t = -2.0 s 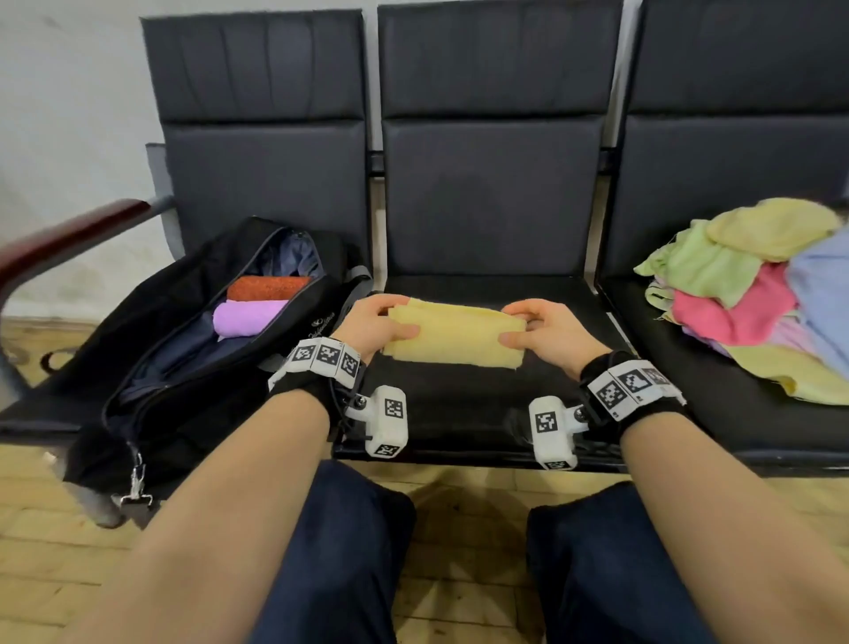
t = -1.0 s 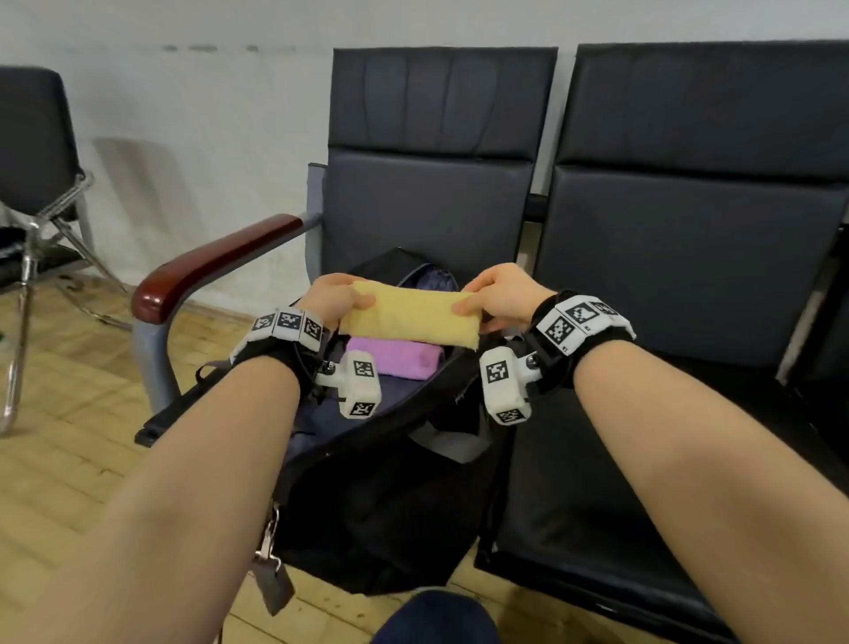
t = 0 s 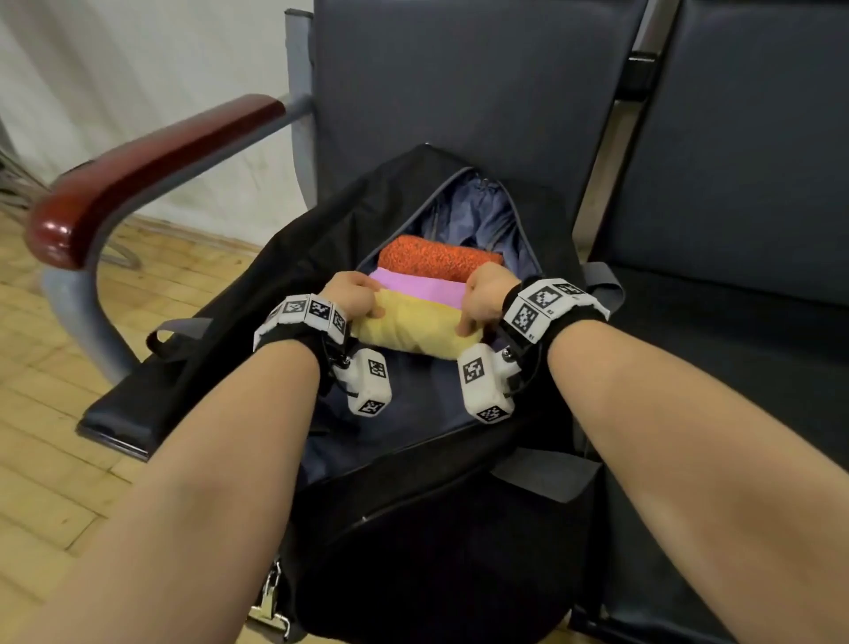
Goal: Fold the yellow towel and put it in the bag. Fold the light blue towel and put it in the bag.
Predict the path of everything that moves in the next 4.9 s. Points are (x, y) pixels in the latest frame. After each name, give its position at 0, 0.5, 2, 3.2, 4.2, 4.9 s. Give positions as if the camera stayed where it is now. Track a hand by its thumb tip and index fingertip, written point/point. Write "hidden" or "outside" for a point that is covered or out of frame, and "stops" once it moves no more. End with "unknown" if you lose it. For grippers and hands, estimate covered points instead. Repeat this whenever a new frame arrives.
yellow folded towel: (417, 324) (416, 328) (431, 345) stops
left hand: (376, 320)/(381, 297) (376, 316)/(356, 293) outside outside outside unknown
right hand: (454, 338)/(468, 318) (452, 329)/(474, 318) outside outside outside unknown

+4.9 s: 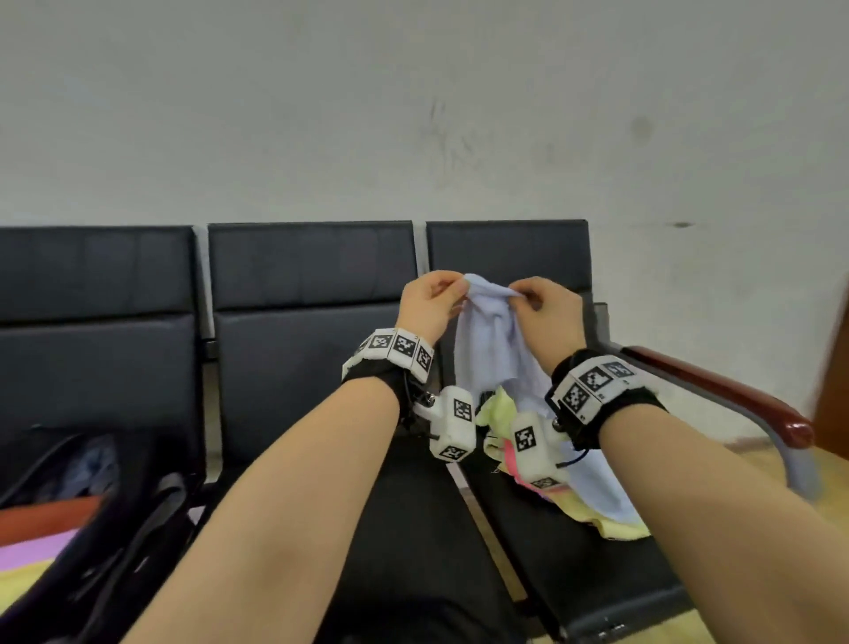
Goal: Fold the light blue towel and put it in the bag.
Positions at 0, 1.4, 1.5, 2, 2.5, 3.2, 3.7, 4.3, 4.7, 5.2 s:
light blue towel: (501, 352) (372, 564) (375, 568) (349, 594) (349, 576) (325, 566) (351, 581) (311, 561) (311, 557) (321, 567)
left hand: (461, 287)/(468, 284) (321, 581)/(313, 545) (309, 602)/(310, 575) (297, 522)/(300, 526) (308, 553)/(294, 559) (204, 503)/(212, 497) (323, 559)/(326, 524) (229, 492)/(231, 493) (251, 499)/(238, 479) (301, 528)/(304, 525)
right hand: (520, 298)/(507, 295) (360, 507)/(356, 504) (372, 509)/(369, 500) (318, 556)/(316, 545) (358, 501)/(353, 505) (382, 520)/(388, 516) (336, 533)/(332, 531) (362, 534)/(367, 537) (352, 496)/(344, 497) (322, 529)/(327, 531)

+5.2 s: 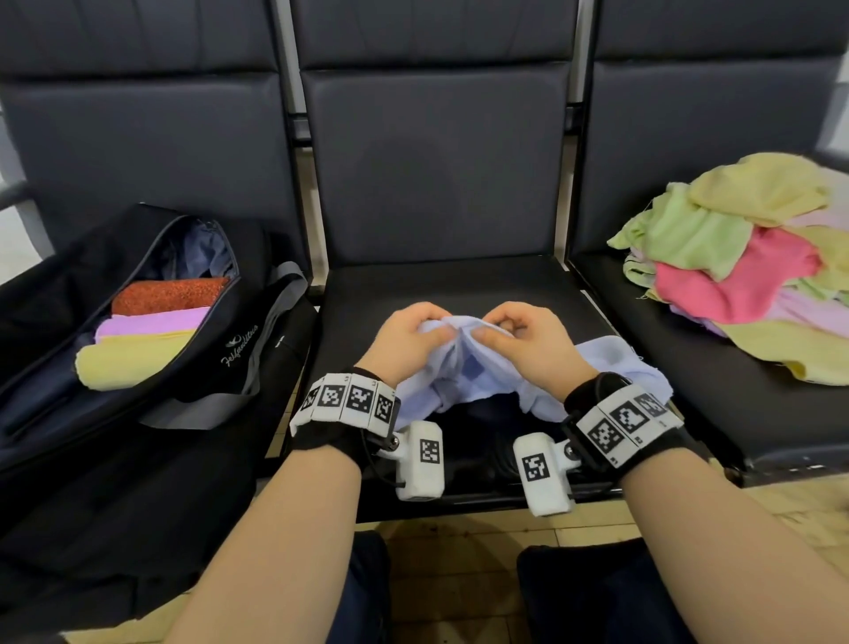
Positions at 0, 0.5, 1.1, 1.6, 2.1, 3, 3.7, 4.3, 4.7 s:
light blue towel: (475, 367) (459, 348) (468, 358) (447, 353) (452, 363) (473, 377) (469, 376) (453, 371) (449, 364)
left hand: (450, 325)/(454, 323) (386, 287)/(384, 276) (428, 303)/(436, 298) (406, 298)/(406, 276) (416, 283)/(408, 277) (462, 322)/(478, 320) (464, 325)/(470, 319) (435, 322)/(443, 318) (432, 301)/(442, 292)
right hand: (476, 329)/(481, 332) (511, 315)/(509, 316) (501, 330)/(486, 327) (484, 333)/(465, 308) (478, 315)/(465, 313) (484, 316)/(484, 317) (489, 313)/(479, 314) (462, 343)/(476, 340) (476, 308)/(474, 311)

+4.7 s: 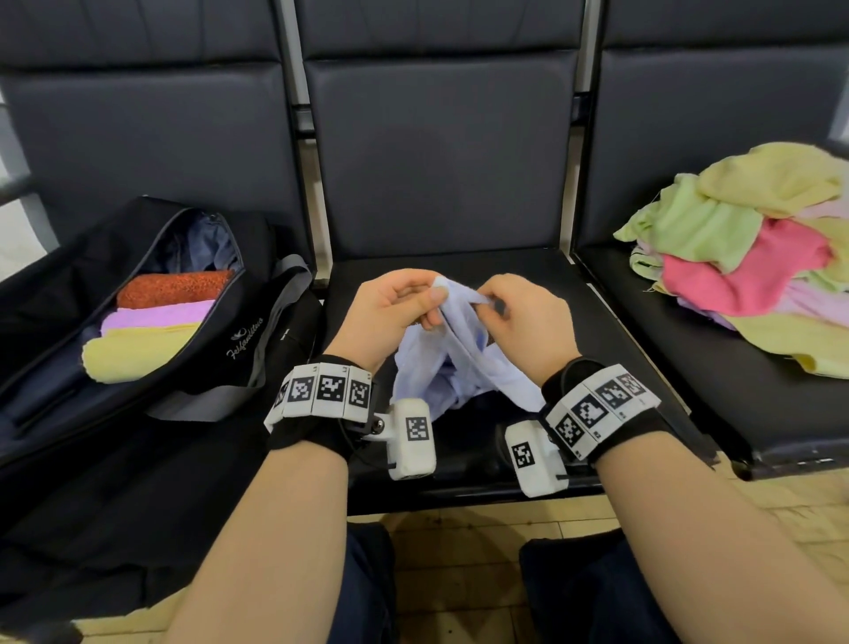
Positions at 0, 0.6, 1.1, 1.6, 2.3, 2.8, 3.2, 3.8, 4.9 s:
light blue towel: (455, 356) (469, 346) (460, 350) (456, 366) (464, 350) (461, 348) (461, 346) (458, 348) (486, 266)
left hand: (438, 293)/(448, 284) (372, 255)/(375, 246) (342, 267)/(344, 261) (336, 268)/(341, 264) (329, 267)/(333, 266) (324, 267)/(329, 265) (318, 270)/(320, 268) (316, 275)/(317, 271) (182, 24)/(193, 37)
right hand: (482, 300)/(480, 303) (519, 306)/(532, 314) (541, 331)/(539, 339) (516, 369)/(523, 346) (580, 318)/(575, 318) (602, 313)/(589, 311) (627, 316)/(602, 301) (598, 302)/(597, 297) outside

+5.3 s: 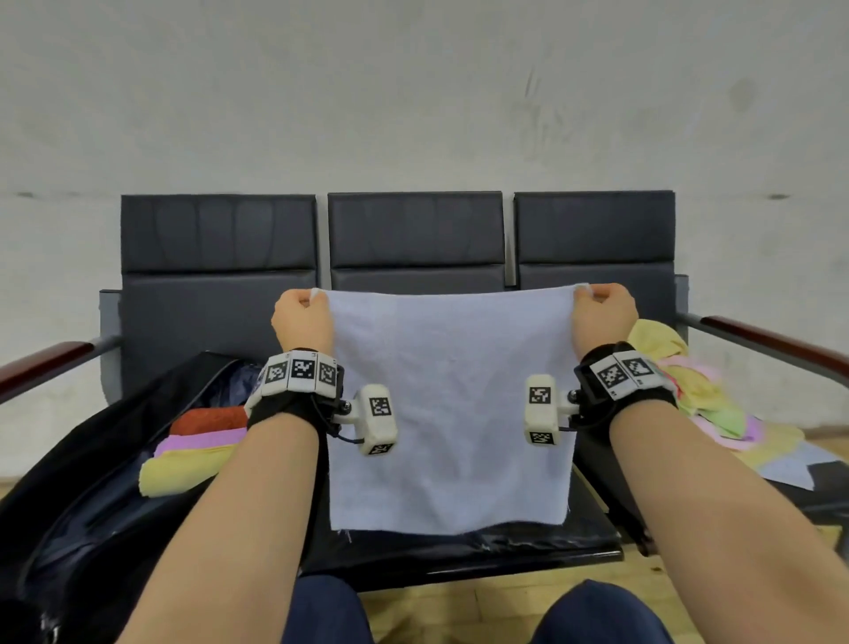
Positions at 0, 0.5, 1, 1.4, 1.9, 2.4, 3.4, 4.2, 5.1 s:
light blue towel: (451, 405) (456, 460) (465, 459) (462, 459) (453, 452) (443, 412) (463, 445) (439, 435) (442, 451)
left hand: (314, 293)/(319, 297) (451, 310)/(450, 313) (472, 319)/(469, 319) (474, 328)/(462, 320) (445, 332)/(448, 327) (401, 299)/(407, 294) (403, 294)/(405, 285) (403, 472)/(409, 462) (408, 487)/(406, 490)
right hand: (589, 287)/(586, 291) (481, 319)/(482, 326) (476, 320)/(472, 326) (505, 285)/(459, 325) (464, 353)/(467, 338) (489, 348)/(493, 348) (505, 292)/(527, 295) (485, 476)/(484, 470) (488, 491)/(491, 493)

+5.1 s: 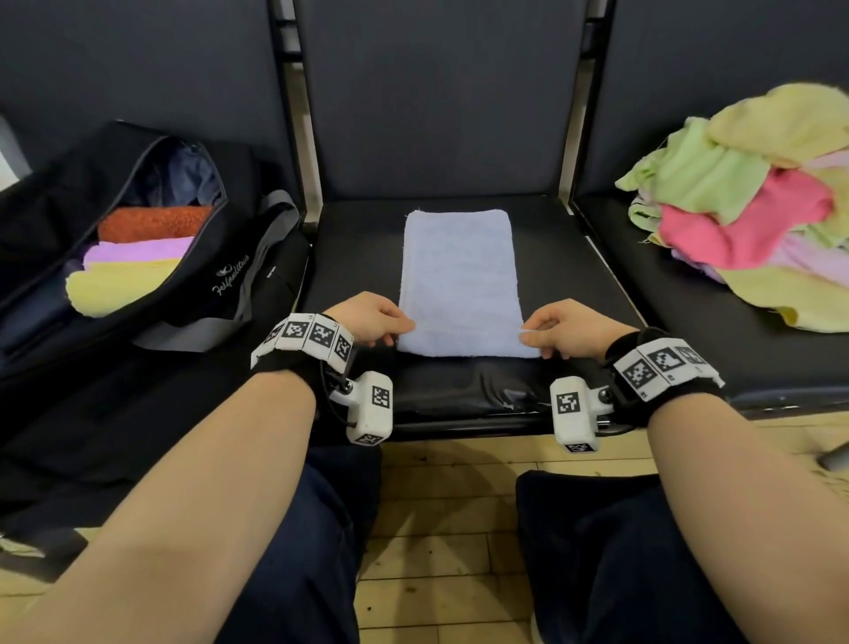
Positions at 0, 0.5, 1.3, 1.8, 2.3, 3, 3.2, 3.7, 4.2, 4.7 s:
light blue towel: (462, 283) (462, 286) (461, 284) (465, 296) (464, 298) (467, 303) (469, 314) (466, 310) (471, 313) (474, 330)
left hand: (412, 326)/(409, 329) (414, 339)/(412, 343) (422, 348)/(423, 340) (418, 328)/(430, 322) (422, 333)/(426, 336) (422, 321)/(427, 308) (421, 322)/(427, 322) (443, 333)/(431, 330) (431, 327)/(429, 307) (428, 321)/(431, 338)
right hand: (519, 336)/(523, 339) (522, 337)/(532, 331) (519, 342)/(512, 335) (530, 326)/(516, 325) (528, 326)/(510, 334) (532, 321)/(512, 319) (531, 322)/(516, 322) (519, 335)/(508, 325) (526, 329)/(513, 320) (535, 319)/(523, 320)

